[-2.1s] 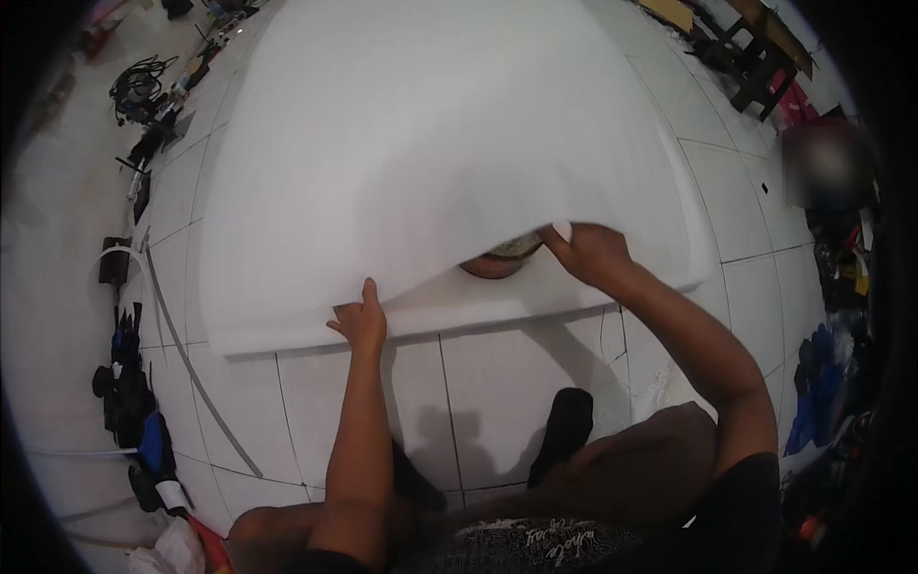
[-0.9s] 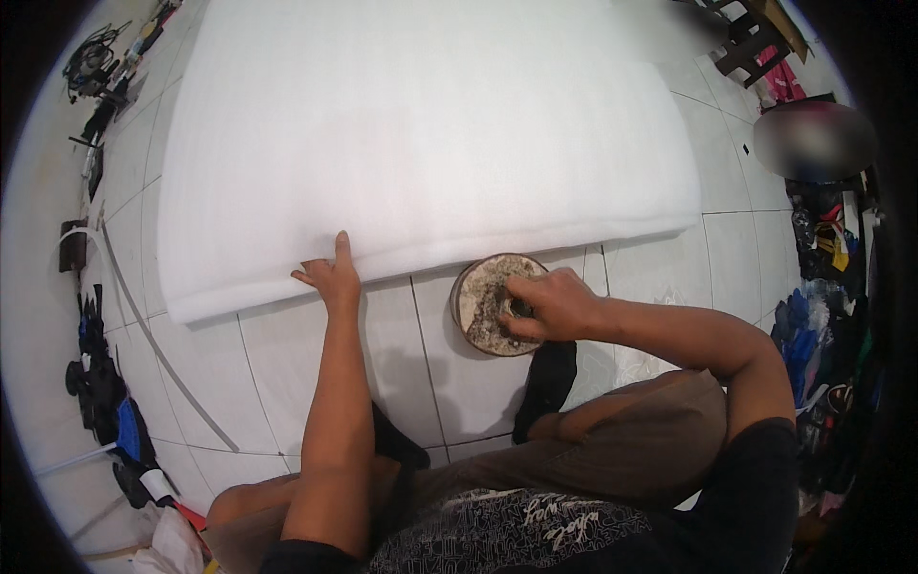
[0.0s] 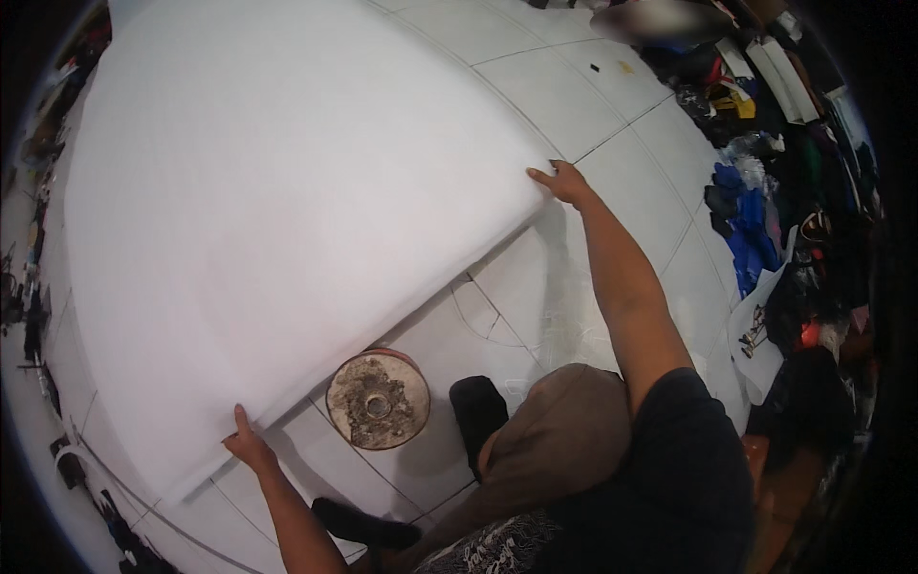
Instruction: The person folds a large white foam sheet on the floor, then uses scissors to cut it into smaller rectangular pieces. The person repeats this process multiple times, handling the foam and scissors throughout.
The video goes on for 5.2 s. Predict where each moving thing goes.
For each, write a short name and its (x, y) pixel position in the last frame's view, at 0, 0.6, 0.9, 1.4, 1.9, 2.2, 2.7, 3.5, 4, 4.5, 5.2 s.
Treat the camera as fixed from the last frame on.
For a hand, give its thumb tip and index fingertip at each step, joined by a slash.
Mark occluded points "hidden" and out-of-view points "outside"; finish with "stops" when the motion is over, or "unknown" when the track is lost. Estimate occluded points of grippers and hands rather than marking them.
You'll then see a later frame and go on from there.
round orange tin can: (377, 399) (377, 399) (377, 399) (370, 403) (378, 419) (288, 328) (274, 280) (274, 270) stops
large white foam sheet: (287, 194) (284, 248) (279, 250) (181, 139) stops
left hand: (238, 404)/(235, 406) (234, 414)/(194, 417) (304, 409)/(262, 368) (294, 408)/(258, 373) (297, 398)/(262, 361) (297, 398)/(262, 362) (305, 416)/(273, 375) (147, 399)/(150, 409) outside/(333, 18) outside outside
right hand: (529, 174)/(556, 163) (542, 179)/(551, 174) (536, 178)/(547, 173) (391, 423)/(372, 394) (375, 429)/(377, 400) (283, 348)/(294, 315) (263, 300)/(262, 271) (760, 399)/(756, 391) (705, 106)/(700, 119) outside outside

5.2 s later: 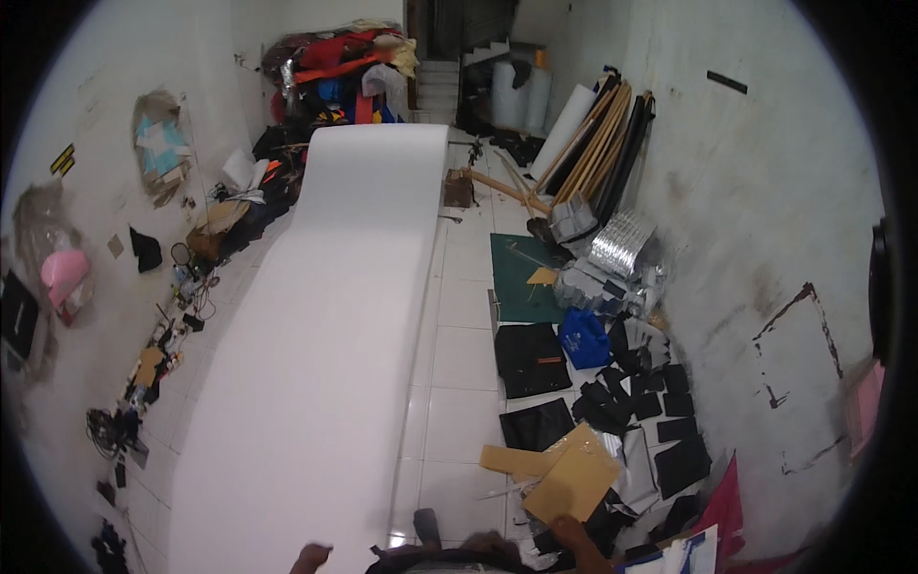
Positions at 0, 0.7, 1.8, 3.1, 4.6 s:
large white foam sheet: (308, 395) (308, 395) (308, 395) (372, 198) (366, 222)
white foam roll with loose end: (376, 161) (376, 161) (376, 161) (382, 178) (381, 195)
left hand: (333, 549)/(326, 551) (395, 401)/(390, 413) (432, 263)/(431, 271) (465, 188)/(468, 196) (510, 190)/(508, 194)
right hand: (550, 523)/(557, 520) (562, 282)/(565, 287) (496, 169)/(499, 174) (428, 141)/(437, 145) (480, 161)/(485, 164)

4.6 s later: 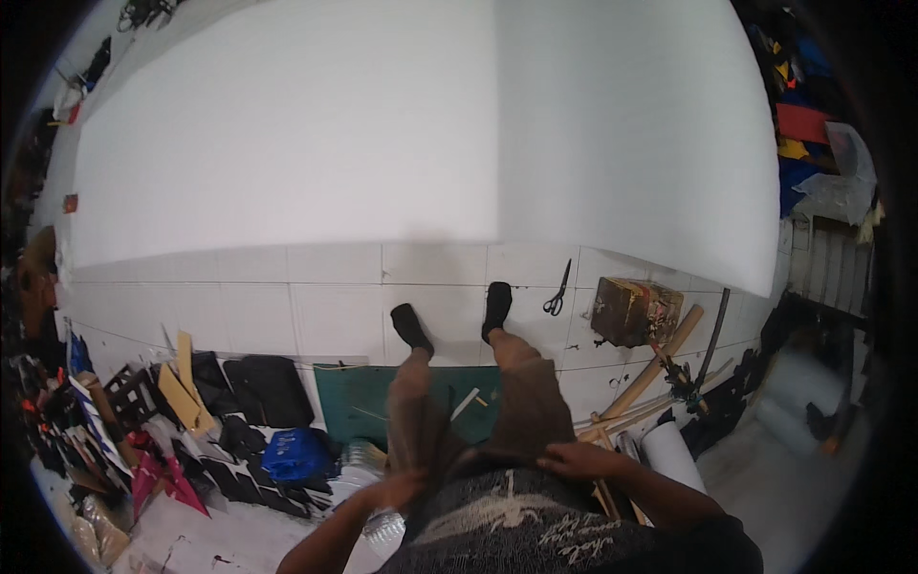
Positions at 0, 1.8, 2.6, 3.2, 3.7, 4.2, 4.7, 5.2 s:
large white foam sheet: (316, 129) (382, 207) (374, 209) (345, 201) (357, 190) (443, 191) stops
left hand: (415, 494)/(427, 482) (377, 225)/(383, 224) (377, 225)/(384, 221) (379, 226)/(385, 230) (380, 221)/(379, 238) (413, 218)/(392, 208) (448, 226)/(440, 202) (469, 232)/(465, 206)
right hand: (540, 464)/(549, 459) (499, 222)/(501, 214) (497, 222)/(503, 213) (503, 233)/(500, 230) (513, 243)/(517, 252) (483, 246)/(484, 232) (488, 246)/(488, 234) (542, 275)/(553, 269)

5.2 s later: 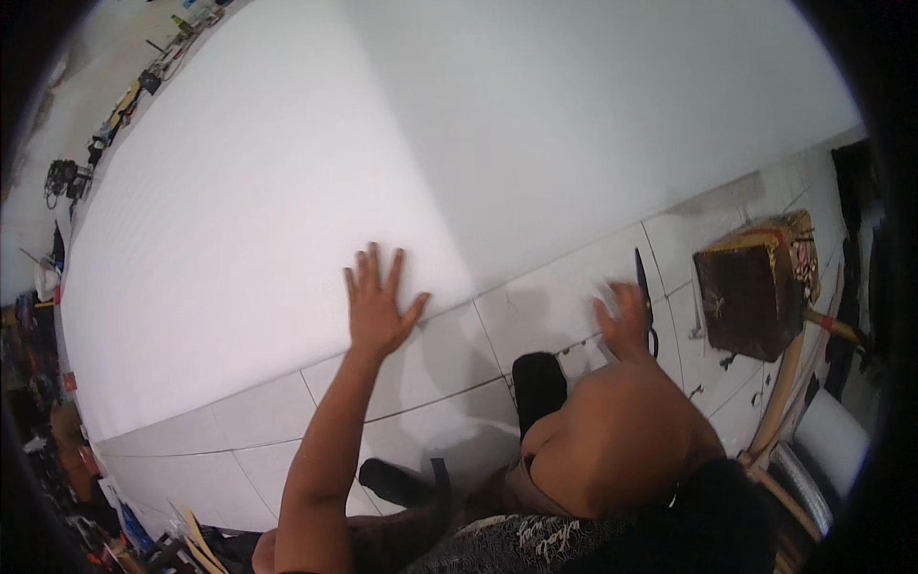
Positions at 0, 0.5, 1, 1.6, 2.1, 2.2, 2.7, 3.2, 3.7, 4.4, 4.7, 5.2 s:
black scissors: (645, 304) (658, 316) (601, 321) (495, 329) (488, 327) (488, 325) (484, 320) (463, 281) (444, 233) (412, 140) (391, 104) (378, 75)
left hand: (427, 295)/(396, 250) (449, 302)/(433, 259) (453, 311)/(445, 274) (463, 306)/(443, 276) (460, 304)/(445, 282) (461, 305)/(445, 283) (456, 307)/(449, 294) (456, 308)/(451, 300) (456, 311)/(450, 298) (462, 317)/(451, 302) (463, 319)/(452, 302) (469, 329)/(452, 311)
right hand: (600, 310)/(614, 290) (632, 356)/(649, 352) (596, 379)/(599, 375) (502, 363)/(501, 369) (507, 356)/(502, 368) (504, 356)/(499, 367) (488, 362)/(501, 371) (469, 314)/(488, 332) (445, 259)/(467, 285) (403, 164)/(430, 198) (385, 125)/(410, 155) (371, 96)/(391, 120)

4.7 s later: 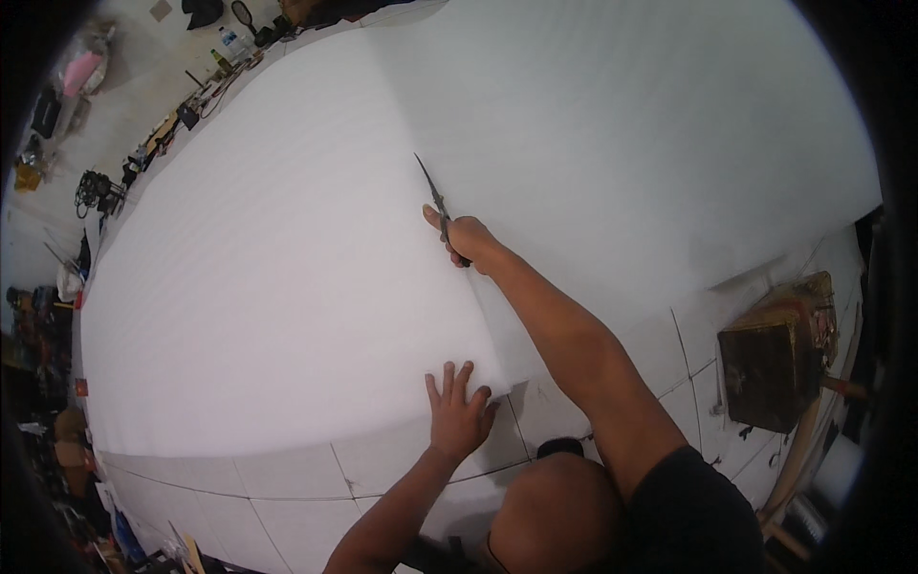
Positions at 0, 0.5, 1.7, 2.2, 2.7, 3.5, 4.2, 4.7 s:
black scissors: (438, 204) (424, 168) (413, 140) (400, 95) (402, 101) (374, 39) (386, 14) (606, 250)
left hand: (494, 407)/(484, 392) (500, 418)/(484, 400) (429, 253)/(388, 235) (433, 267)/(394, 249) (377, 131)/(353, 123) (383, 156)/(358, 147) (377, 148)/(353, 135) (366, 149)/(346, 135)
right hand: (426, 214)/(449, 246) (411, 179)/(431, 205) (419, 188)/(435, 208) (397, 132)/(416, 151) (403, 138)/(420, 159) (378, 65)/(391, 84) (386, 40)/(399, 52) (601, 316)/(620, 316)

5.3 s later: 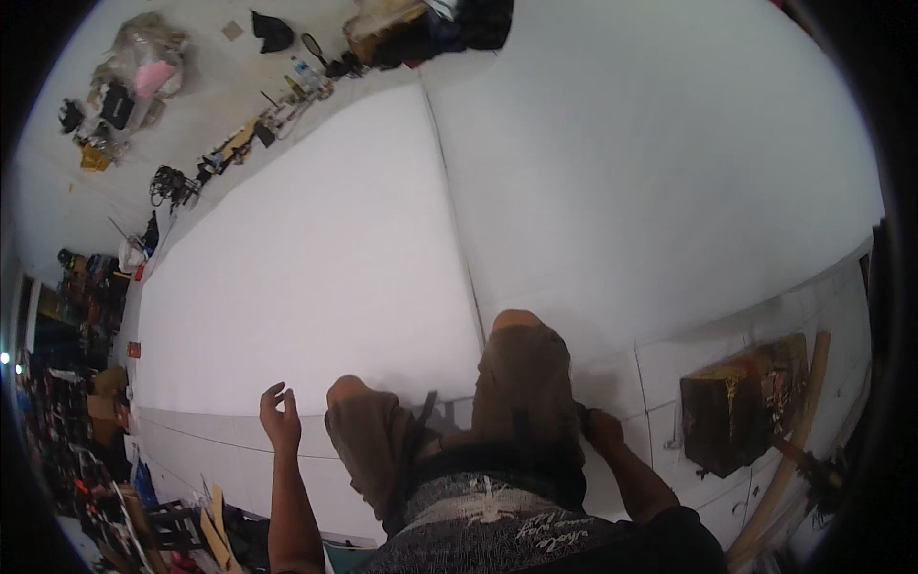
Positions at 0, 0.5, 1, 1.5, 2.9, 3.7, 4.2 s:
white foam roll with loose end: (667, 187) (667, 187) (660, 140) (619, 57) (271, 106) (156, 214) (128, 285)
left hand: (290, 393)/(286, 387) (364, 456)/(351, 445) (362, 517)/(357, 507) (305, 519)/(305, 495) (117, 484)/(122, 487) (125, 490)/(131, 495) (121, 475)/(124, 477)
right hand: (583, 427)/(587, 423) (553, 386)/(548, 367) (632, 261)/(636, 271) (543, 88)/(568, 63) (149, 230)/(162, 223) (127, 304)/(133, 304) (117, 332)/(123, 329)

